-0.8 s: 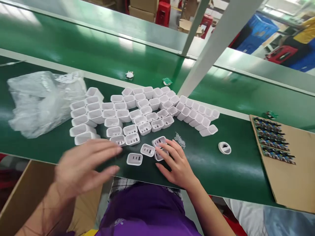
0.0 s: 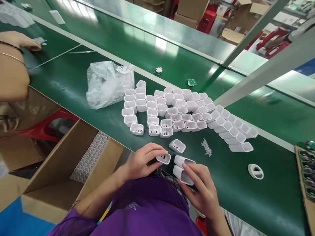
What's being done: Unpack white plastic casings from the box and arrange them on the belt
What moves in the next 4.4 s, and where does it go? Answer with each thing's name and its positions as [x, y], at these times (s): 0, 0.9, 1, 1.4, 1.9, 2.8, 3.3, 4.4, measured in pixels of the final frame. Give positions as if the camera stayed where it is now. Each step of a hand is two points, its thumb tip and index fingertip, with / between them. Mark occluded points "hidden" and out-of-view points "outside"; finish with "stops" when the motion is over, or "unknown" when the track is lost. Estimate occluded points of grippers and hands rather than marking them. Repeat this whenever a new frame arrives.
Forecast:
white plastic casing: [164, 158] [168, 172] [169, 172] [170, 171] [155, 167] [168, 167] [175, 168] [173, 165]
white plastic casing: [185, 162] [178, 150] [178, 150] [178, 150] [178, 150] [178, 150] [182, 150] [179, 151]
white plastic casing: [183, 175] [180, 160] [180, 161] [181, 159] [181, 159] [181, 159] [183, 160] [194, 160]
white plastic casing: [137, 129] [137, 129] [137, 129] [137, 129] [137, 129] [201, 159] [195, 157] [204, 155]
left hand: [161, 161]/[168, 154] [166, 175]/[172, 168] [167, 174]/[172, 166] [173, 178]/[180, 161] [166, 178]/[152, 151] [173, 177]/[174, 151] [181, 178]/[190, 154] [183, 174]/[182, 161]
right hand: [183, 175]/[182, 163] [178, 162]/[175, 150] [180, 162]/[178, 149] [182, 155]/[178, 141] [134, 134]/[136, 124] [199, 162]/[204, 156] [190, 166]/[194, 149] [196, 165]/[200, 161]

